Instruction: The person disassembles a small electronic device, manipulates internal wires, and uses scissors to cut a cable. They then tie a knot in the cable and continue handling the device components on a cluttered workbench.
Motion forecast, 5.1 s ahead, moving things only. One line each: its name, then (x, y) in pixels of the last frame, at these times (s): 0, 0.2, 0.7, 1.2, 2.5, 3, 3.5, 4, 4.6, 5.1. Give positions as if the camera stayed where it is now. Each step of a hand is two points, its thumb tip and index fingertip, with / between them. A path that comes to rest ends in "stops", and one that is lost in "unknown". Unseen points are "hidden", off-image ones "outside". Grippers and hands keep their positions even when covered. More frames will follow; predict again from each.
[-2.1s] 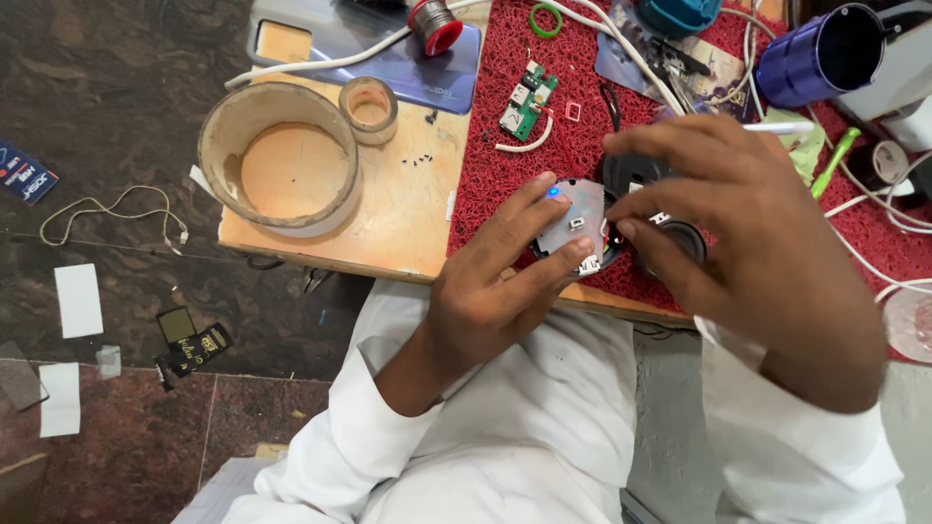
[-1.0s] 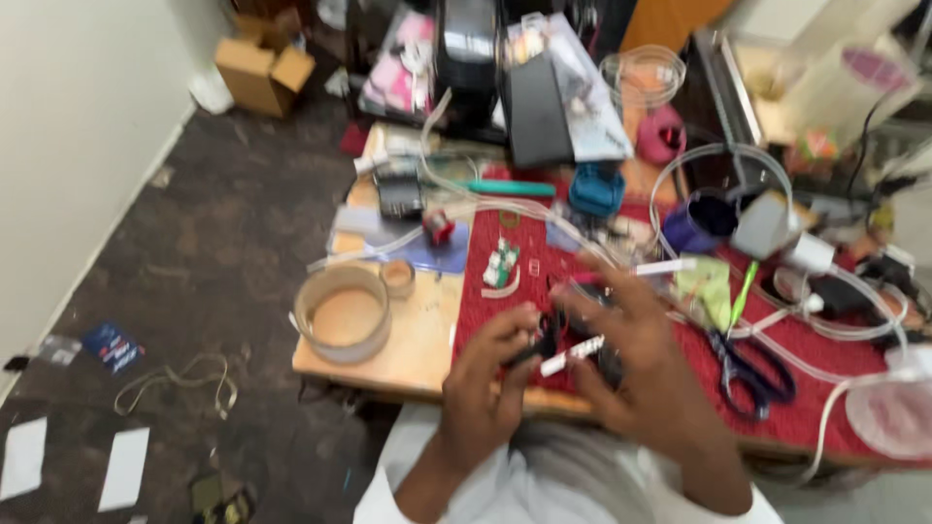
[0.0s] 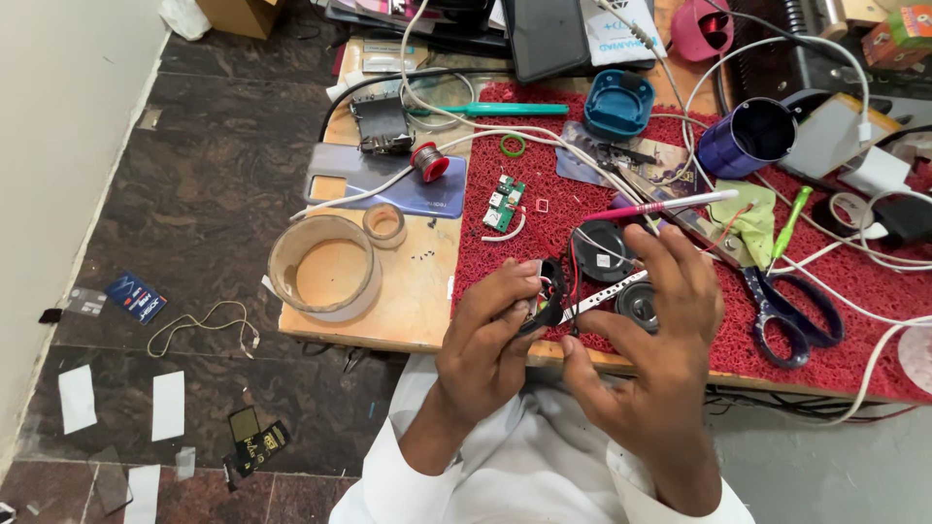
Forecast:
round black speaker module with circuit board, wires and strap: (543, 297) (542, 297) (541, 286) (529, 271) (506, 299) (504, 300) (501, 297) (497, 291) (507, 299) (508, 289)
left hand: (542, 320)/(527, 309) (542, 321)/(526, 306) (533, 305)/(522, 295) (525, 288)/(511, 278) (501, 269)/(498, 275) (495, 264)/(488, 278) (490, 259)/(482, 273) (479, 262)/(488, 262) (489, 269)/(496, 267) (481, 265)/(484, 260)
right hand: (572, 345)/(582, 324) (578, 346)/(588, 322) (580, 327)/(580, 311) (575, 313)/(577, 291) (674, 249)/(678, 237) (716, 223)/(710, 226) (644, 333)/(666, 303) (634, 341)/(666, 297) (758, 216)/(803, 183) (740, 162)/(807, 118)

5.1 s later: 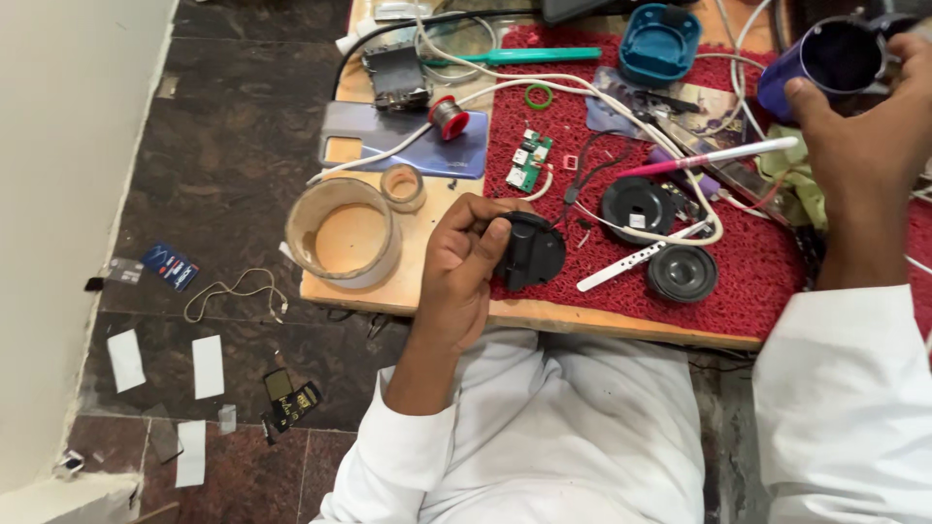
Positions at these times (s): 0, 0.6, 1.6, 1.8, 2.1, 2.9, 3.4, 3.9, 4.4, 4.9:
round black speaker module with circuit board, wires and strap: (529, 250) (580, 292) (651, 345) (653, 353) (660, 352) (633, 297) (639, 303) (639, 305) (636, 309) (638, 318)
blue cylindrical speaker casing: (823, 68) (632, 354) (680, 375) (686, 376) (697, 376) (691, 366) (696, 347) (687, 350) stops
left hand: (500, 225)/(504, 220) (576, 298)/(565, 275) (646, 405)/(643, 365) (666, 429)/(647, 373) (669, 426)/(643, 370) (603, 294)/(600, 292) (609, 309)/(603, 303) (613, 305)/(609, 306) (610, 307)/(608, 305) (602, 311)/(613, 312)
right hand: (804, 106)/(893, 47) (626, 399)/(658, 300) (621, 404)/(709, 326) (625, 404)/(716, 339) (641, 408)/(725, 338) (629, 386)/(735, 329) (647, 355)/(694, 337) (642, 352)/(702, 345) (632, 356)/(689, 348) (653, 353)/(702, 353)

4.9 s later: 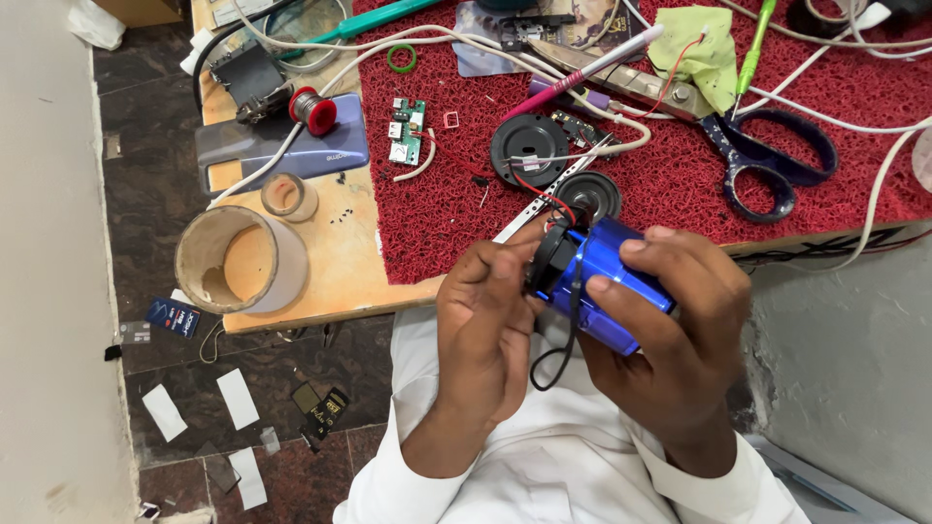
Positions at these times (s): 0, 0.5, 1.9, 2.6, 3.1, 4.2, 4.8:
round black speaker module with circuit board, wires and strap: (549, 261) (583, 259) (570, 292) (537, 283) (538, 226) (550, 298) (570, 316)
blue cylindrical speaker casing: (609, 284) (640, 285) (615, 316) (581, 318) (544, 293) (573, 353) (621, 346)
left hand: (506, 265)/(525, 261) (574, 329)/(564, 266) (623, 400)/(574, 321) (590, 412)/(518, 279) (539, 339)/(528, 240) (601, 414)/(530, 296) (557, 441)/(555, 320)
right hand: (578, 291)/(600, 284) (566, 306)/(654, 270) (552, 341)/(663, 300) (532, 353)/(632, 335) (528, 351)/(635, 273) (621, 435)/(616, 271) (674, 356)/(637, 253)

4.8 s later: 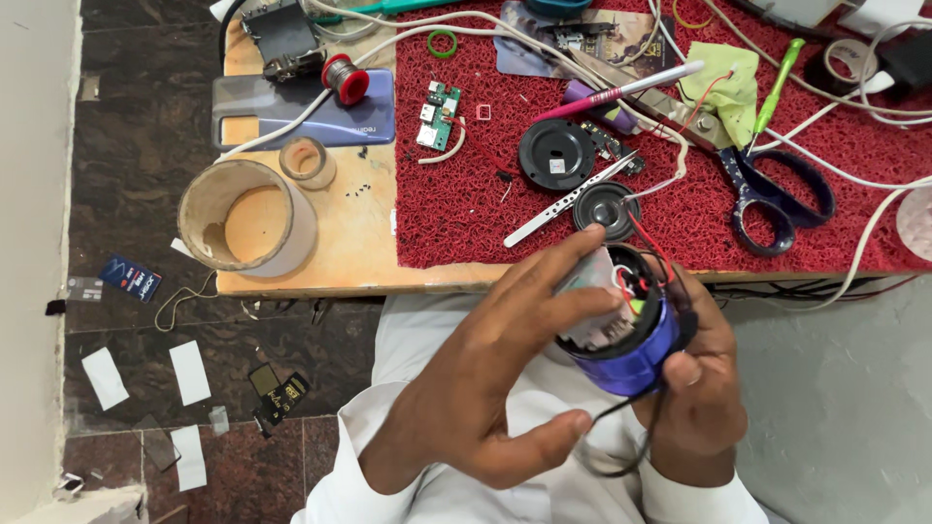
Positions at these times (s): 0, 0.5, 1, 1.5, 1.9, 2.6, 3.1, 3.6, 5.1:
round black speaker module with circuit board, wires and strap: (606, 303) (604, 306) (588, 300) (563, 277) (551, 263) (543, 260) (543, 260) (543, 262) (546, 280)
blue cylindrical speaker casing: (628, 345) (638, 349) (630, 332) (677, 342) (674, 335) (712, 235) (691, 189) stops
left hand: (575, 423)/(596, 303) (629, 405)/(612, 302) (585, 351)/(585, 287) (511, 279)/(541, 257) (493, 271)/(544, 232) (489, 272)/(527, 236) (509, 285)/(517, 238) (575, 312)/(561, 254) (494, 258)/(539, 262)
right hand: (683, 357)/(648, 261) (703, 337)/(644, 270) (704, 330)/(630, 269) (768, 341)/(654, 280) (758, 315)/(649, 267) (711, 248)/(767, 195) (673, 223)/(716, 197) (680, 230)/(754, 196) (591, 293)/(601, 256)

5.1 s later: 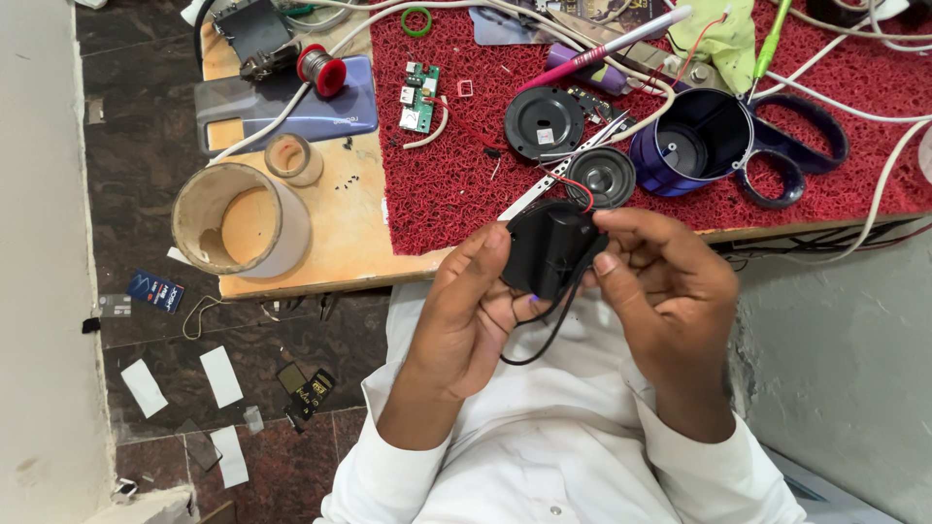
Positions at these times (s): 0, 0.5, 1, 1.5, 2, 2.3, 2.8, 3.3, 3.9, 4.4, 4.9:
round black speaker module with circuit board, wires and strap: (550, 249) (553, 247) (541, 249) (546, 262) (532, 266) (519, 282) (496, 273) (504, 274) (508, 285) (479, 271) (477, 262)
left hand: (493, 231)/(541, 230) (494, 223)/(556, 227) (533, 271)/(541, 227) (562, 323)/(543, 247) (534, 320)/(537, 235) (518, 327)/(528, 258) (481, 316)/(502, 231) (507, 318)/(505, 232) (511, 332)/(502, 236) (451, 280)/(475, 198) (447, 251)/(472, 203)
right hand: (599, 258)/(606, 217) (616, 244)/(615, 209) (612, 254)/(611, 221) (606, 252)/(627, 208) (603, 257)/(622, 213) (579, 267)/(573, 227) (568, 284)/(565, 263) (571, 275)/(567, 237) (574, 283)/(580, 254) (558, 263)/(571, 207) (521, 279)/(517, 247)

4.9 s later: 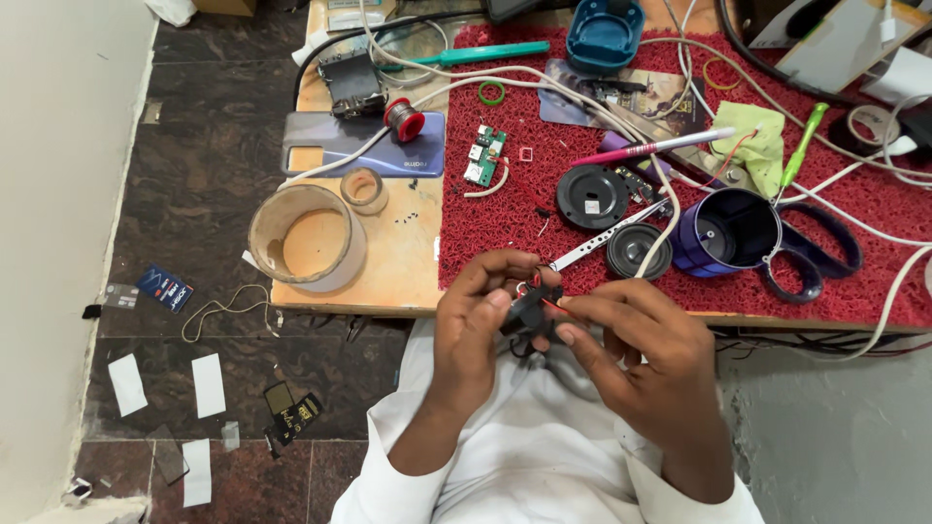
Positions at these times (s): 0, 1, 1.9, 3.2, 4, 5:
round black speaker module with circuit board, wires and strap: (527, 310) (516, 311) hidden (518, 324) (555, 324) (564, 307)
left hand: (503, 296)/(527, 260) (533, 320)/(546, 284) (533, 334)/(522, 320) (533, 351)/(508, 257) (567, 338)/(558, 242) (566, 321)/(553, 289)
right hand: (564, 331)/(567, 303) (598, 326)/(611, 286) (637, 368)/(636, 352) (571, 330)/(577, 299) (600, 324)/(610, 313) (617, 322)/(642, 299)

